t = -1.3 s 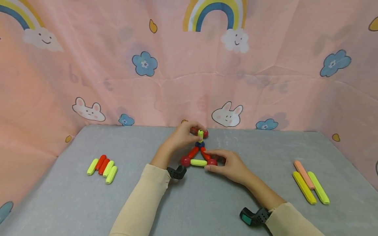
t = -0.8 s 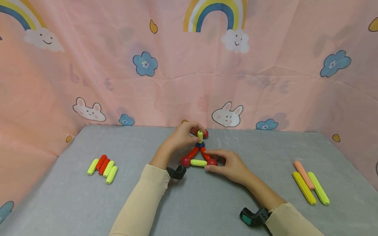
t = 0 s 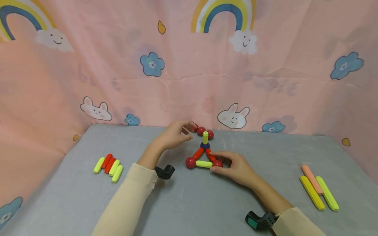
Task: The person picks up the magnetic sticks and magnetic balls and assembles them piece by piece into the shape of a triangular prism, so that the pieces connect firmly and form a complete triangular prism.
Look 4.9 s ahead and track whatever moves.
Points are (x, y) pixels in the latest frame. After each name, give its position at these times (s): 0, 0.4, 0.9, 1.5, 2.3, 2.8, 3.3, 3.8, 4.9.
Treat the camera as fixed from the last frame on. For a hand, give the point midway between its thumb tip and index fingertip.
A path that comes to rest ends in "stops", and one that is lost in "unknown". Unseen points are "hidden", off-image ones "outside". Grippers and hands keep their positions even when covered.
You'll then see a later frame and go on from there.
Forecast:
red magnetic ball: (194, 128) (194, 128) (196, 128) (194, 122) (204, 128) stops
short neon yellow magnetic stick: (118, 174) (118, 174) (118, 174) (118, 174) (118, 174) (118, 174) (118, 174) hidden (128, 170)
left hand: (200, 133) (197, 128) (202, 130) (202, 122) (212, 129) (213, 131) (195, 135) (132, 165) (135, 170)

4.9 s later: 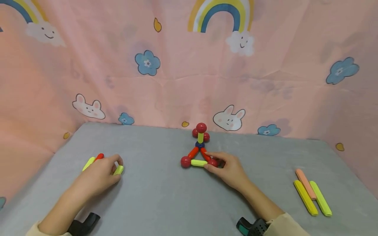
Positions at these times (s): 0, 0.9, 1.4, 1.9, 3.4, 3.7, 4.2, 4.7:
triangular magnetic base of sticks and balls: (200, 157) (200, 157) (200, 157) (200, 157) (195, 166) (192, 167) (193, 165) (197, 160)
short neon yellow magnetic stick: (201, 138) (201, 138) (201, 138) (201, 138) (210, 153) (209, 159) (211, 160) (214, 159)
red magnetic ball: (201, 128) (201, 128) (201, 128) (201, 128) (213, 143) (212, 150) (213, 149) (217, 149)
short neon yellow magnetic stick: (119, 170) (175, 144) (186, 148) (186, 153) (183, 149) (186, 146) (189, 144) (198, 139)
left hand: (127, 171) (184, 147) (195, 150) (195, 155) (190, 155) (185, 152) (145, 144) (118, 157)
right hand: (210, 160) (210, 160) (210, 159) (210, 159) (212, 159) (210, 167) (210, 168) (212, 165)

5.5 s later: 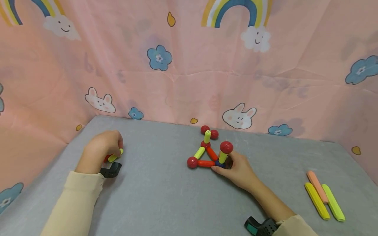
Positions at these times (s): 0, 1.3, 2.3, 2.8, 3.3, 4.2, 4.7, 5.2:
short neon yellow magnetic stick: (116, 155) (192, 153) stops
red magnetic ball: (214, 134) (214, 134) (214, 134) (214, 134) (214, 135) (209, 123) (208, 126) (208, 127)
left hand: (126, 154) (200, 151) (202, 158) stops
right hand: (221, 163) (221, 163) (226, 159) (222, 132) (218, 135) (214, 123) (214, 123) (212, 125)

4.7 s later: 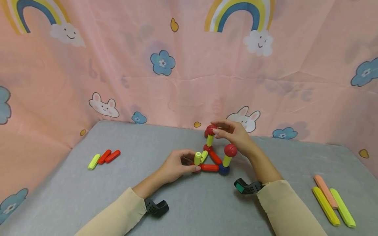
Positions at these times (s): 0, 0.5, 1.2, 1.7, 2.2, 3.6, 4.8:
red magnetic ball: (207, 134) (207, 134) (216, 136) (229, 126) (206, 127) (199, 150) (199, 150)
right hand: (218, 126) (215, 129) (217, 136) (230, 124) (209, 126) (201, 153) (303, 159)

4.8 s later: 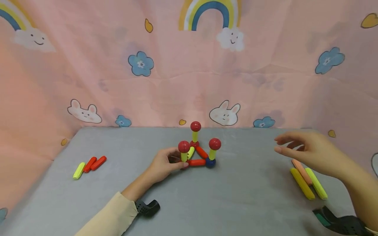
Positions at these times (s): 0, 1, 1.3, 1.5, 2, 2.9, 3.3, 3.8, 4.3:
long yellow magnetic stick: (302, 184) (299, 184) (280, 176) (265, 168) (205, 144) (197, 155) stops
left hand: (193, 159) (193, 158) (193, 158) (193, 151) (191, 144) (190, 144) (190, 144) (192, 145) (195, 160)
right hand: (279, 146) (294, 179) (276, 173) (262, 167) (209, 146) (201, 155) (199, 156) (201, 151) (218, 156)

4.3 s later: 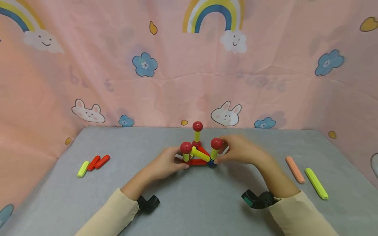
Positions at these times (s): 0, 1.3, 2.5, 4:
short neon yellow magnetic stick: (214, 154) (211, 137) (202, 132) (202, 132)
red magnetic ball: (217, 144) (212, 127) (202, 123) (202, 123)
short neon yellow magnetic stick: (197, 136) (207, 159) (219, 151) (219, 151)
short neon yellow magnetic stick: (186, 157) (187, 142) (191, 153) (191, 153)
red magnetic ball: (197, 127) (210, 149) (221, 139) (221, 139)
red magnetic ball: (186, 147) (186, 132) (190, 143) (190, 143)
long yellow magnetic stick: (201, 155) hidden (210, 141) hidden
long peach magnetic stick: (295, 170) (295, 170) hidden (206, 127)
left hand: (196, 159) (190, 153) (195, 154) (196, 141)
right hand: (220, 156) (209, 163) unknown

